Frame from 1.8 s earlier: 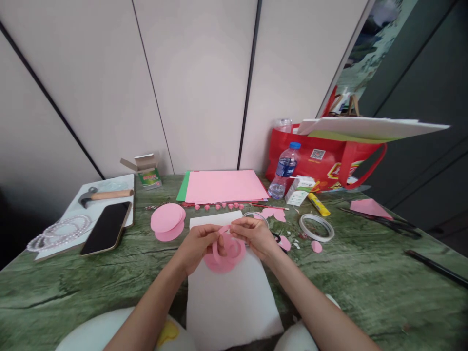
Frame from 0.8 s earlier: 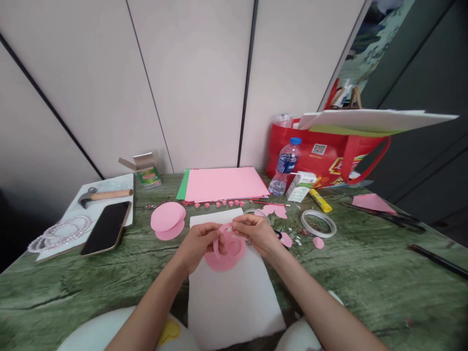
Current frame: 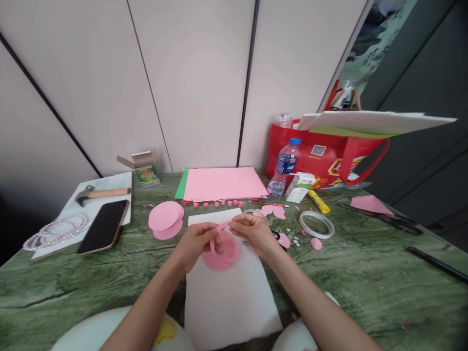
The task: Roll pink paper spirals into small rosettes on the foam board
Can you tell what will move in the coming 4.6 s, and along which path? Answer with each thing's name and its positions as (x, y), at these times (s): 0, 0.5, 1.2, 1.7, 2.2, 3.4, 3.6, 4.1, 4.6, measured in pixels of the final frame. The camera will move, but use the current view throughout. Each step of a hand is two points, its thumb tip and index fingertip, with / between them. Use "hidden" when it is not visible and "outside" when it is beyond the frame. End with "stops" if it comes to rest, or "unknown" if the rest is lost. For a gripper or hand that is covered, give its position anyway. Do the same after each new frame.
pink paper spiral strip: (225, 243) (225, 245) (225, 247) (225, 242) (225, 242) (223, 231) stops

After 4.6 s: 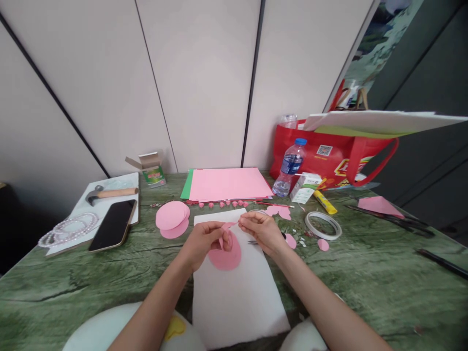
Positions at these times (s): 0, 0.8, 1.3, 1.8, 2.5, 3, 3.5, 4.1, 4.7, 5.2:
left hand: (229, 232)/(231, 238) (229, 230)/(234, 231) (227, 231)/(229, 238) (227, 230)/(230, 237) (227, 228)/(230, 235) (227, 226)/(232, 228) (227, 226)/(233, 226) stops

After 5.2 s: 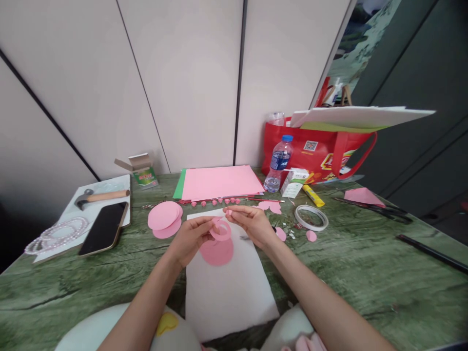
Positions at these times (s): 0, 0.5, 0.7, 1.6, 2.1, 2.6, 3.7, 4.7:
pink paper spiral strip: (221, 227) (222, 230) (221, 229) (228, 218) (225, 221) (225, 223) (217, 225) (220, 225)
left hand: (216, 223)/(221, 220) (217, 224)/(223, 223) (218, 224)/(224, 224) (218, 245)/(223, 243) unknown
right hand: (232, 214)/(230, 209) (228, 220)/(229, 216) (228, 220)/(229, 217) (235, 211)/(236, 207) (232, 214)/(232, 212) (231, 216)/(232, 214) (225, 220)/(223, 217) (228, 219)/(227, 215)

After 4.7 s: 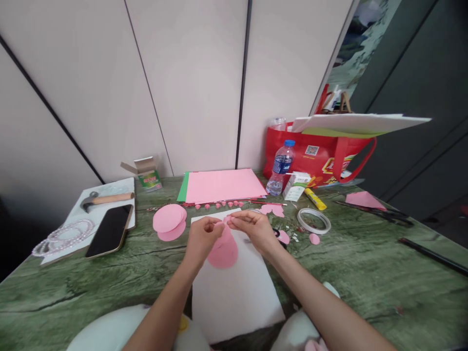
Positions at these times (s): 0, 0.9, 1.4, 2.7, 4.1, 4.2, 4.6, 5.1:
pink paper spiral strip: (226, 227) (228, 226) (235, 227) (228, 229) (230, 223) (227, 222) (229, 224) (233, 227)
left hand: (225, 225)/(222, 225) (231, 225)/(235, 222) (233, 229)/(235, 216) (229, 222)/(230, 224) (226, 219)/(219, 212) (226, 219)/(217, 211) (235, 229)/(222, 211) (238, 231)/(236, 224)

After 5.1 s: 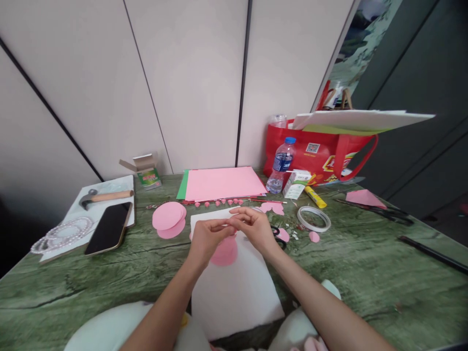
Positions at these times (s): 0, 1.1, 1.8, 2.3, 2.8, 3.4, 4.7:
left hand: (238, 229)/(236, 222) (230, 220)/(228, 216) (235, 224)/(233, 225) (236, 226)/(231, 221) (228, 218)/(225, 221) (229, 220)/(227, 221) (227, 218)/(226, 215)
right hand: (231, 221)/(231, 214) (232, 217)/(232, 216) (233, 218)/(232, 216) (233, 220)/(232, 210) (227, 229)/(225, 221) stops

